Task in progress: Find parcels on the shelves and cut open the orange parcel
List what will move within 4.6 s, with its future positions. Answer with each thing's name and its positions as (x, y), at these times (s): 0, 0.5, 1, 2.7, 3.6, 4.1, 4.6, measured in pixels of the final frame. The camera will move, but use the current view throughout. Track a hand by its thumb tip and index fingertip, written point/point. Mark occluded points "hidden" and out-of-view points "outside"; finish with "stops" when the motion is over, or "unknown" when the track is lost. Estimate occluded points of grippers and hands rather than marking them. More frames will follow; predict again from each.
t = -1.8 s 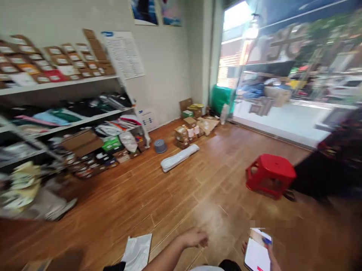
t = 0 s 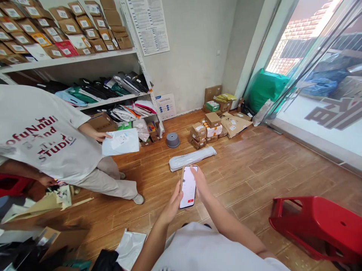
smartphone: (188, 187) (193, 191) (206, 200) stops
light blue mailer bag: (121, 142) (121, 142) hidden (176, 159) (171, 160) (175, 160) (171, 159)
left hand: (182, 190)/(181, 178) (150, 175)/(141, 175) unknown
right hand: (190, 168)/(188, 168) (200, 180)/(191, 181) (216, 190)/(205, 188) (213, 192)/(210, 188) (214, 190)/(209, 191) stops

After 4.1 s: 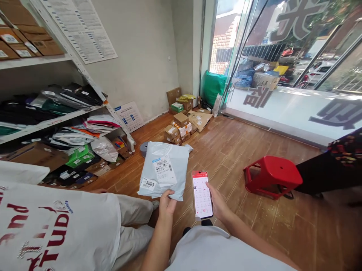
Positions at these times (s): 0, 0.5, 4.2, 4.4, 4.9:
smartphone: (202, 195) (203, 196) (181, 195) (182, 195) (185, 191)
light blue mailer bag: (165, 170) (166, 171) (123, 187) (112, 178) (119, 132)
left hand: (174, 192)/(168, 179) (174, 193)/(170, 180) (142, 201)/(134, 191) (128, 195)/(123, 189) (184, 205)/(179, 181)
right hand: (205, 183)/(200, 186) (204, 183)/(200, 188) (182, 176)/(177, 183) (182, 176)/(179, 184) (190, 179)/(184, 177)

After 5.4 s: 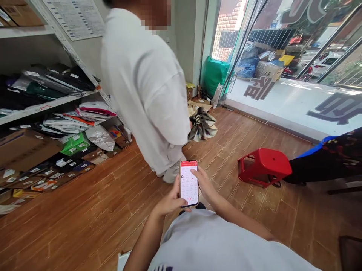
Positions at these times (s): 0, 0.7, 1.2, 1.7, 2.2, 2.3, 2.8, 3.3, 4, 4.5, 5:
smartphone: (189, 183) (186, 179) (186, 179) (187, 179) (188, 178) (186, 178) (186, 179) (188, 180) (192, 179) (250, 183) outside
left hand: (188, 204)/(180, 170) (185, 199)/(175, 168) (183, 197)/(175, 169) (187, 199)/(178, 169) (183, 198)/(180, 169) (182, 197)/(177, 169) (182, 190)/(174, 169) (186, 189)/(177, 169) (187, 187)/(180, 169) unknown
right hand: (191, 170)/(189, 169) (190, 190)/(187, 173) (187, 196)/(188, 173) (191, 184)/(188, 174) (198, 170)/(190, 168) (199, 176)/(193, 164) (200, 184)/(198, 165) (193, 184)/(186, 165) (204, 176)/(195, 166) (268, 187)/(246, 177) outside

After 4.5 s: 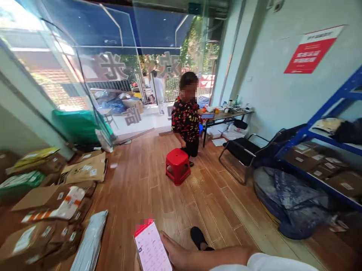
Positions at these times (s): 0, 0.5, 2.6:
smartphone: (152, 248) (227, 160) (229, 106)
orange parcel with white label: hidden (234, 102) (215, 99)
right hand: (162, 233)/(148, 240) (234, 152)/(222, 154) (231, 104)/(229, 107)

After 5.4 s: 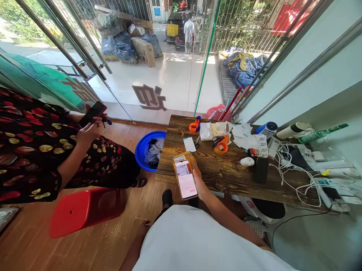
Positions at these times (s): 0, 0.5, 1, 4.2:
smartphone: (186, 179) (185, 180) (185, 185) (205, 186)
right hand: (192, 170)/(184, 170) (193, 170)/(184, 170) (188, 182)/(184, 175) (214, 183)/(207, 178)

